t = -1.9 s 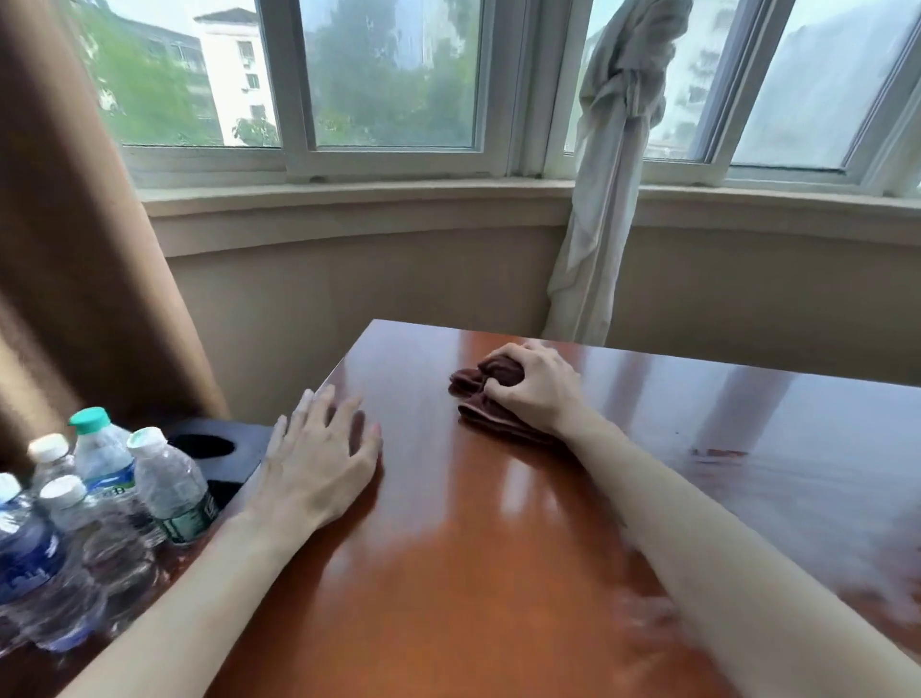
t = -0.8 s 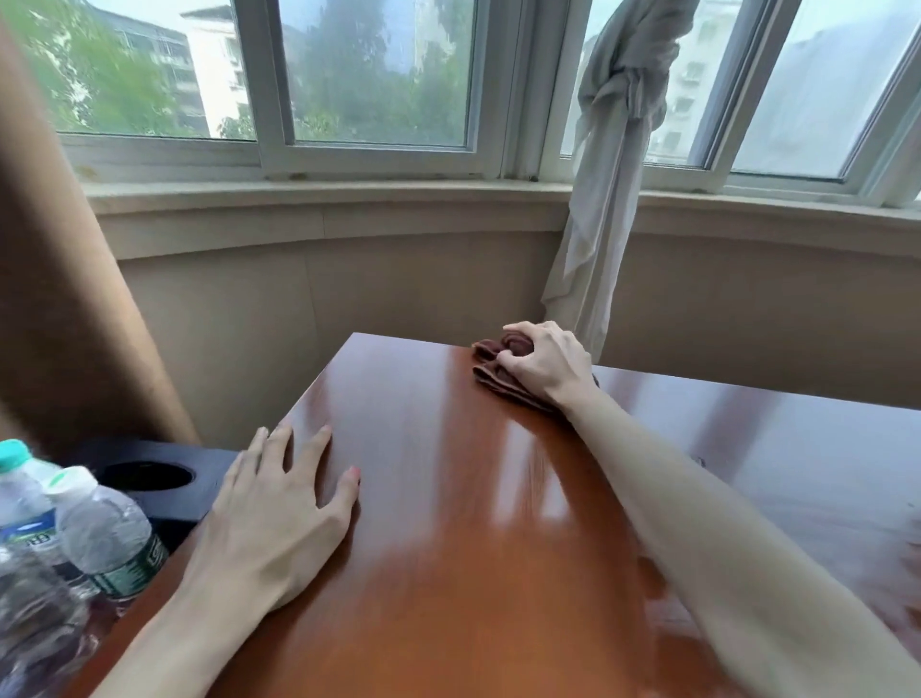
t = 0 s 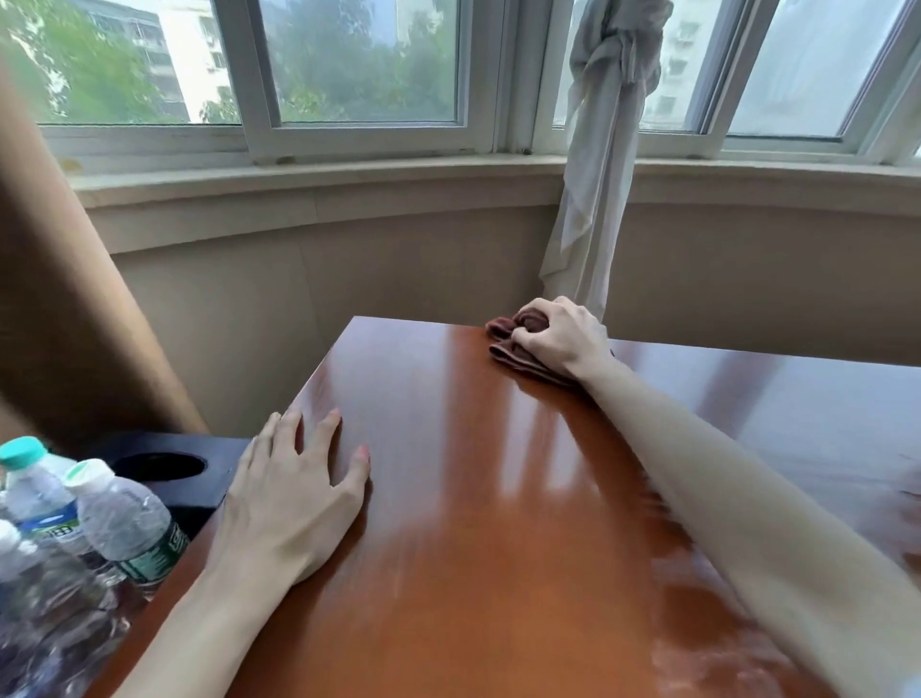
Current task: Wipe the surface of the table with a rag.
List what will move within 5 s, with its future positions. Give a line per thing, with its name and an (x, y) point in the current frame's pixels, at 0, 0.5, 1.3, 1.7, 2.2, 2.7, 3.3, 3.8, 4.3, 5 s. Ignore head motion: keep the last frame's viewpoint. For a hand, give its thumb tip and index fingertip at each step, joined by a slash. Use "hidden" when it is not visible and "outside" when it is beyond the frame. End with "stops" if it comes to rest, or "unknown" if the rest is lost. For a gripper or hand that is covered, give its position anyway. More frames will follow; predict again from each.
dark brown rag: (527, 347) (477, 572) (395, 358) (417, 485) (519, 351) (468, 543) (429, 353) (251, 696) (205, 642) outside
left hand: (359, 444)/(332, 401) (358, 451)/(334, 411) (360, 447)/(334, 405) (355, 446)/(339, 413) (352, 447)/(337, 404) (351, 447)/(335, 408) (355, 444)/(338, 404) (172, 591)/(177, 530) outside outside
right hand: (514, 333)/(515, 323) (458, 561)/(425, 512) (383, 343)/(381, 331) (398, 472)/(387, 438) (505, 336)/(510, 326) (455, 534)/(424, 487) (414, 338)/(425, 330) (190, 686)/(200, 608) (157, 635)/(162, 563) outside/(100, 678)

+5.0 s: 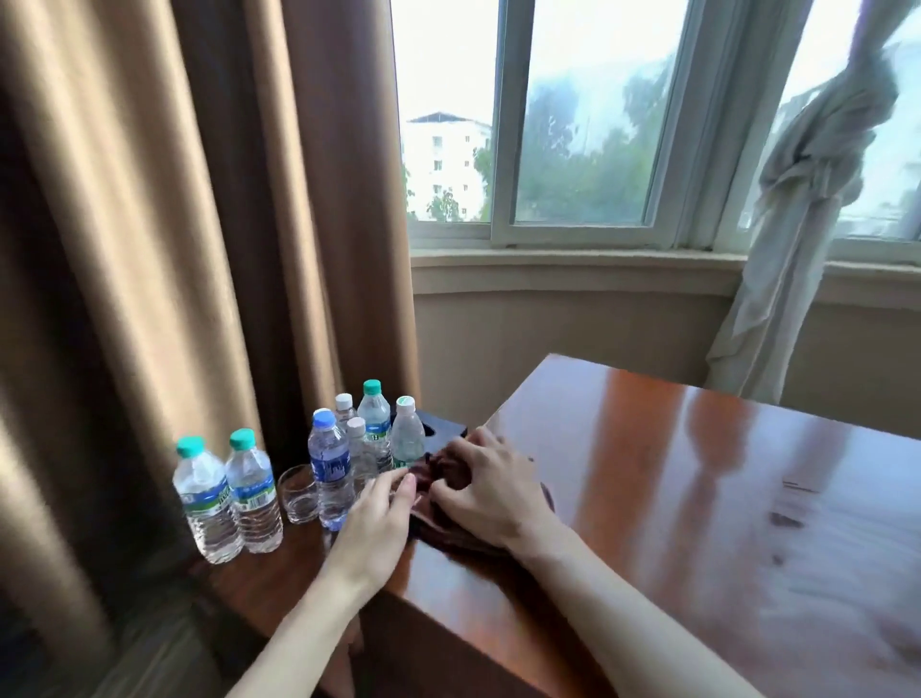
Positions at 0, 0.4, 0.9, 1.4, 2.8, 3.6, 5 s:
dark brown rag: (458, 501) (592, 542) (543, 541) (600, 387) (663, 389) (665, 486) (678, 406)
left hand: (411, 474)/(422, 468) (433, 546)/(429, 506) (462, 506)/(457, 478) (560, 412)/(547, 390) (559, 412)/(543, 394) (590, 429)/(579, 408) (588, 426)/(577, 401)
right hand: (436, 478)/(445, 463) (574, 524)/(571, 496) (529, 523)/(522, 492) (592, 371)/(596, 368) (652, 374)/(652, 367) (648, 472)/(638, 444) (667, 379)/(667, 380)

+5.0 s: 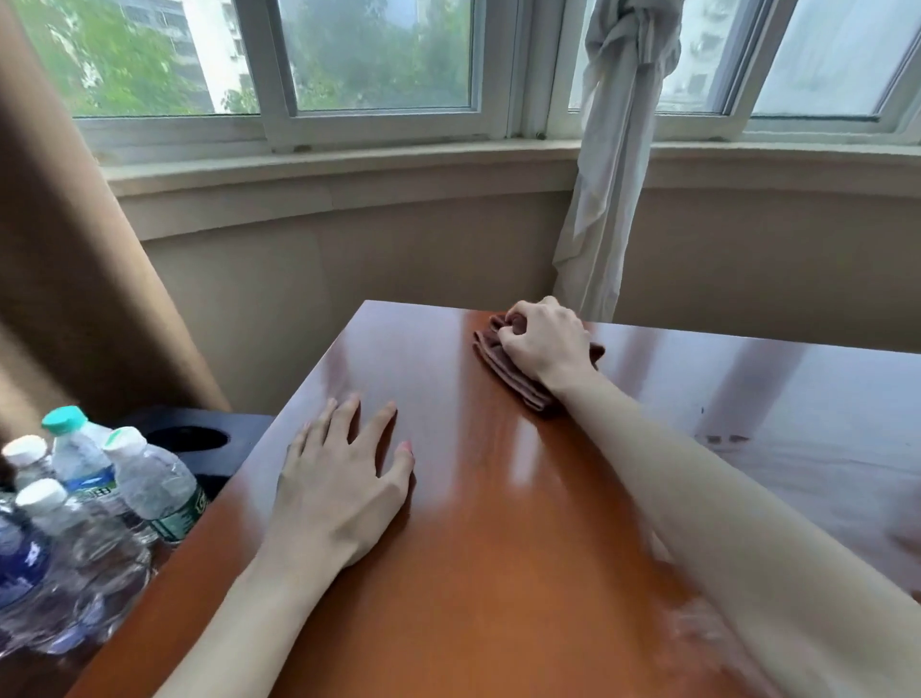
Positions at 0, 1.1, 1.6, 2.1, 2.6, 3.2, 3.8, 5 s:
dark brown rag: (521, 360) (507, 371) (459, 458) (479, 364) (397, 453) (504, 344) outside outside
left hand: (401, 438)/(388, 393) (402, 438)/(388, 395) (388, 426)/(381, 389) (329, 456)/(321, 411) (324, 446)/(317, 409) (314, 444)/(305, 404) (306, 550)/(332, 488) outside
right hand: (505, 330)/(506, 328) (481, 346)/(494, 348) (435, 430)/(436, 416) (455, 341)/(458, 329) (370, 436)/(366, 419) (478, 322)/(484, 319) outside outside/(351, 670)

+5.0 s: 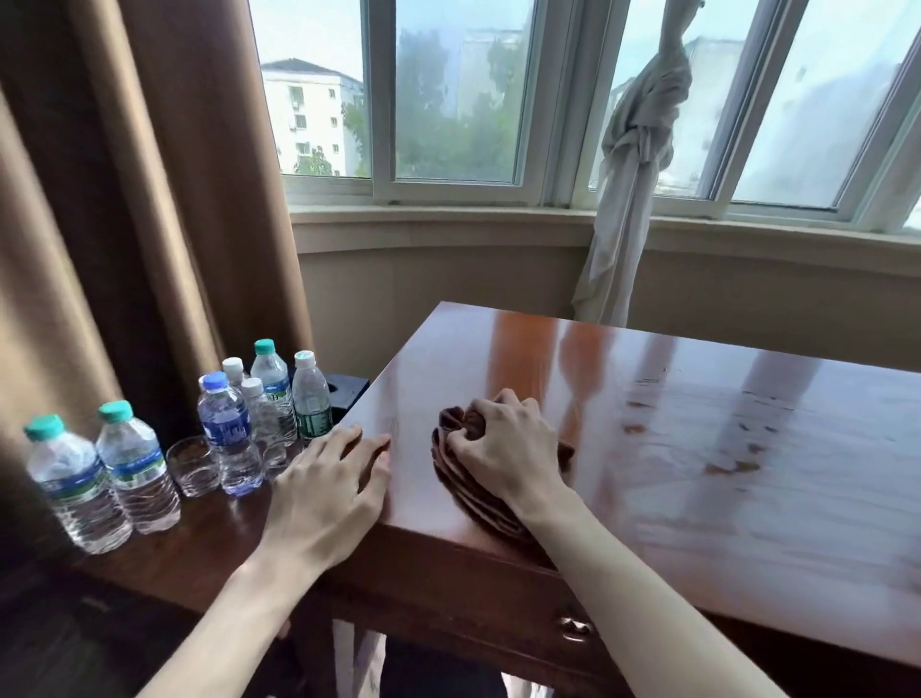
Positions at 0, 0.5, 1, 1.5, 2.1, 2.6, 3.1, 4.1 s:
dark brown rag: (484, 469) (440, 423) (399, 390) (493, 483) (564, 519) (557, 434) (572, 335) (553, 340)
left hand: (384, 455)/(392, 438) (372, 418)/(366, 398) (356, 402)/(355, 392) (351, 475)/(345, 445) (455, 499)/(452, 462) (480, 404)/(476, 383) (468, 362)/(456, 346) (472, 359)/(460, 342)
right hand: (457, 427)/(470, 428) (415, 399)/(418, 392) (376, 368)/(389, 370) (465, 441)/(470, 439) (539, 486)/(534, 471) (539, 403)/(538, 398) (559, 316)/(565, 319) (542, 318)/(549, 322)

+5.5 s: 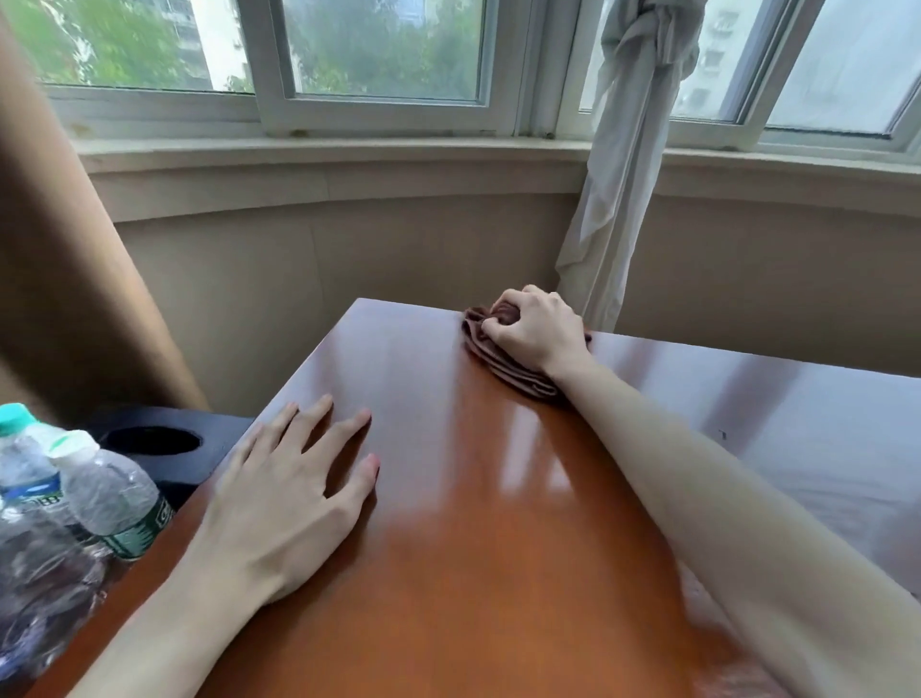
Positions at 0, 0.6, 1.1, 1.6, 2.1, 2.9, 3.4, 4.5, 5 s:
dark brown rag: (509, 350) (559, 630) (573, 357) (456, 350) (526, 545) (573, 398) (595, 461) (599, 417) (594, 456)
left hand: (366, 460)/(365, 403) (391, 449)/(381, 394) (410, 461)/(396, 400) (410, 457)/(395, 395) (408, 456)/(392, 408) (405, 453)/(391, 405) (447, 471)/(428, 420) (448, 470)/(430, 415) (446, 469)/(425, 425)
right hand: (486, 322)/(493, 320) (525, 567)/(524, 527) (559, 326)/(569, 330) (434, 322)/(439, 319) (497, 495)/(498, 471) (555, 365)/(564, 365) (566, 419)/(573, 412) (575, 383)/(585, 380) (568, 419)/(580, 416)

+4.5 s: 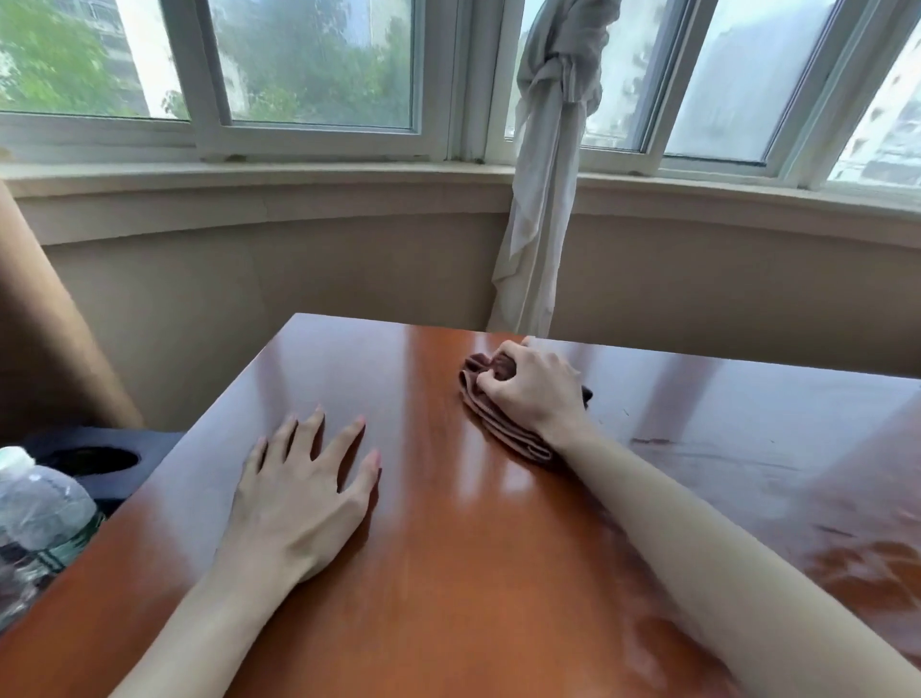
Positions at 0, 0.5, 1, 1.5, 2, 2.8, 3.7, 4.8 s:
dark brown rag: (507, 404) (498, 436) outside outside outside (294, 427) (199, 506) outside
left hand: (369, 451)/(356, 409) (367, 451)/(352, 418) outside outside outside (86, 632)/(67, 548) (53, 629)/(57, 544) outside
right hand: (485, 377)/(496, 374) (475, 405)/(488, 404) outside outside outside (255, 403)/(279, 396) (157, 477)/(186, 473) outside

